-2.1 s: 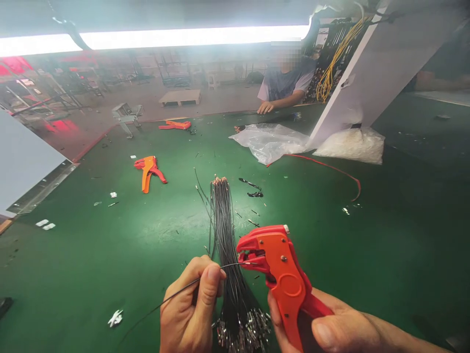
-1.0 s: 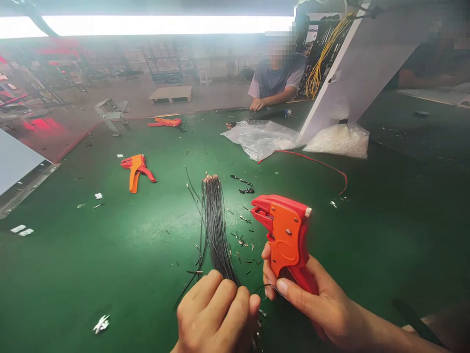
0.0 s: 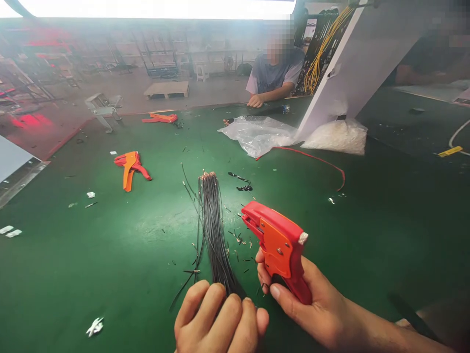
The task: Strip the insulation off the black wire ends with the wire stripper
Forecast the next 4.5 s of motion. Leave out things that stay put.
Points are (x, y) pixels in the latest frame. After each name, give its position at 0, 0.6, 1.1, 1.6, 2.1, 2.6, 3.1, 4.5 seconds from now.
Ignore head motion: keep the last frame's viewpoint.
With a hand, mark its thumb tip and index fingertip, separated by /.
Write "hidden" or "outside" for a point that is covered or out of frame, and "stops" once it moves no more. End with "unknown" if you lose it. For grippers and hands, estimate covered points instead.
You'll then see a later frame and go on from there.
red and orange wire stripper: (279, 247) (279, 251) (272, 261) (287, 225) (292, 238) (266, 263) (261, 269) (264, 266)
single black wire: hidden hidden hidden hidden (230, 283) (242, 278) hidden (241, 281)
left hand: (254, 304)/(251, 310) (256, 304)/(255, 327) unknown
right hand: (272, 285)/(259, 268) (270, 291)/(262, 276) (280, 294)/(267, 277) (275, 250)/(268, 236) (294, 290)/(263, 252) (281, 334)/(247, 302) (277, 332)/(251, 320) (283, 319)/(262, 332)

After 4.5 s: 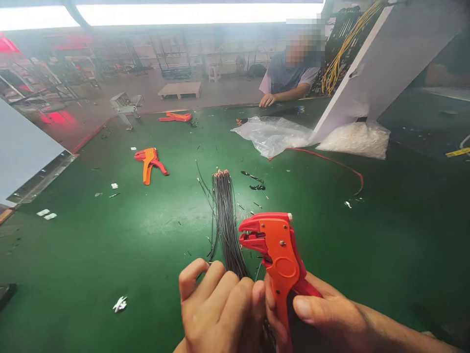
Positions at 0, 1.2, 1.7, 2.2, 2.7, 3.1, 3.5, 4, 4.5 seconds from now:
red and orange wire stripper: (281, 260) hidden (295, 287) (297, 286) (296, 277) (296, 272) (292, 278) (293, 276) (295, 274)
single black wire: (258, 272) (204, 295) (203, 297) (201, 294) (200, 284) (189, 274) (188, 257) (186, 254) (179, 257)
left hand: (244, 280)/(253, 303) (228, 276)/(236, 304) (232, 281)/(229, 315) (235, 280)/(232, 309) (231, 271)/(233, 296) (229, 263)/(228, 300) (226, 250)/(227, 281) (230, 250)/(230, 277) (235, 253)/(231, 280)

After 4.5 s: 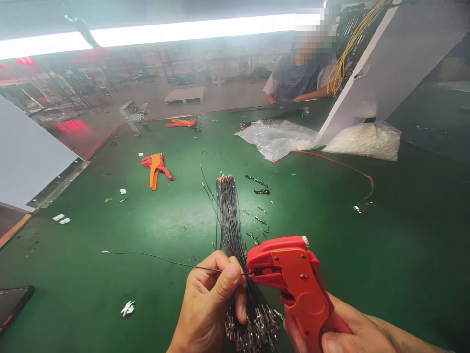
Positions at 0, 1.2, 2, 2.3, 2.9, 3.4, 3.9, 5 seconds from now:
red and orange wire stripper: (301, 284) (296, 281) (294, 283) (295, 283) (295, 285) (306, 245) (332, 230) (306, 244)
single black wire: (184, 265) (185, 262) (185, 262) (186, 262) (188, 263) (205, 290) (262, 284) (199, 266)
left hand: (239, 262)/(235, 289) (237, 259)/(230, 289) (235, 263)/(228, 293) (235, 262)/(227, 293) (240, 260)/(228, 291) (234, 268)/(238, 291) (252, 289)/(263, 301) (238, 254)/(242, 271)
right hand: outside/(302, 349) outside/(308, 352) outside/(298, 348) outside/(310, 349) outside (328, 309)/(288, 241) (305, 275)/(293, 252) (311, 309)/(301, 237)

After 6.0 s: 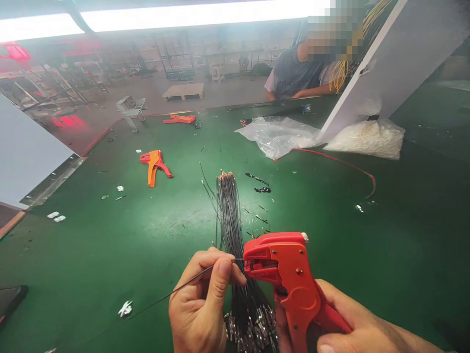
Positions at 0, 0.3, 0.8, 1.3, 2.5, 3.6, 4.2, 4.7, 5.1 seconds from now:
red and orange wire stripper: (296, 281) (298, 281) (298, 283) (300, 275) (285, 276) (285, 272) (313, 270) (337, 270) (329, 272)
single black wire: (191, 279) (191, 286) (191, 289) (192, 286) (216, 312) (220, 325) (229, 324) (232, 304) (218, 287)
left hand: (224, 259)/(232, 268) (228, 264)/(238, 285) (232, 263)/(241, 286) (227, 260)/(235, 283) (254, 278)/(262, 310) (260, 286)/(263, 320) (264, 290)/(267, 320) (252, 286)/(256, 321) (240, 278)/(252, 292)
right hand: outside/(286, 342) outside/(302, 352) (309, 327)/(304, 327) (325, 349)/(290, 332) (301, 343)/(259, 313) (296, 307)/(288, 337) (328, 331)/(274, 287) (339, 327)/(278, 280) (329, 327)/(267, 281)

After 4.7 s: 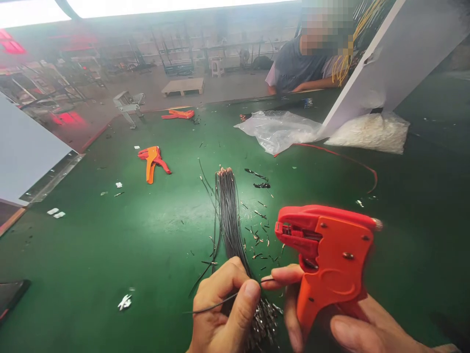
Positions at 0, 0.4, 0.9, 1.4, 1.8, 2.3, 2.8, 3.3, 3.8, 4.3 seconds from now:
red and orange wire stripper: (334, 265) (326, 267) (307, 258) (281, 257) (280, 273) (283, 275) (285, 274) (289, 279) (292, 276) (295, 278)
single black wire: (228, 299) (214, 282) (201, 294) (181, 278) (178, 291) (178, 297) (181, 290) (181, 291) (184, 298) (190, 281)
left hand: (248, 281)/(252, 315) (236, 273)/(248, 287) (231, 274)/(239, 284) (204, 259)/(208, 268) (203, 267)/(208, 272) (209, 267)/(215, 273) (210, 268)/(218, 278) (213, 269)/(220, 280) (216, 273)/(224, 284) (218, 260)/(220, 292)
right hand: (334, 322)/(274, 276) (325, 322)/(264, 276) (313, 306)/(265, 267) (307, 323)/(274, 303) (306, 339)/(272, 325) (318, 350)/(277, 341) (315, 347)/(283, 345) (314, 351)/(286, 345) (308, 332)/(309, 350) (310, 326)/(308, 350)

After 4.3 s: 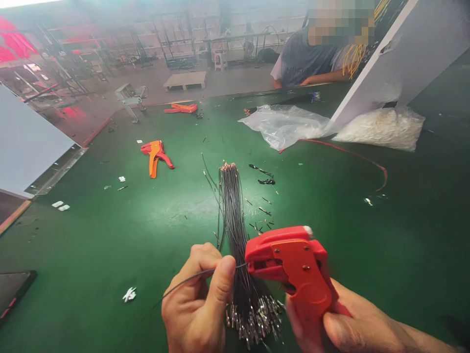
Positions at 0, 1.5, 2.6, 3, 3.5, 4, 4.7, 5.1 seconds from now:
red and orange wire stripper: (303, 277) (306, 276) (300, 267) (299, 275) (303, 283) (302, 283) (303, 283) (307, 287)
single black wire: (195, 277) (211, 245) (195, 250) (208, 247) stops
left hand: (224, 256)/(226, 288) (231, 239)/(231, 274) (247, 257)/(240, 271) (247, 258)/(231, 280) (246, 260)/(229, 280) (243, 250)/(227, 276) (245, 248)/(231, 272) (244, 249)/(232, 277)
right hand: (321, 327)/(316, 348) outside/(311, 347) (305, 314)/(318, 350) (314, 329)/(311, 352) (317, 349)/outside outside outside/(321, 350) outside

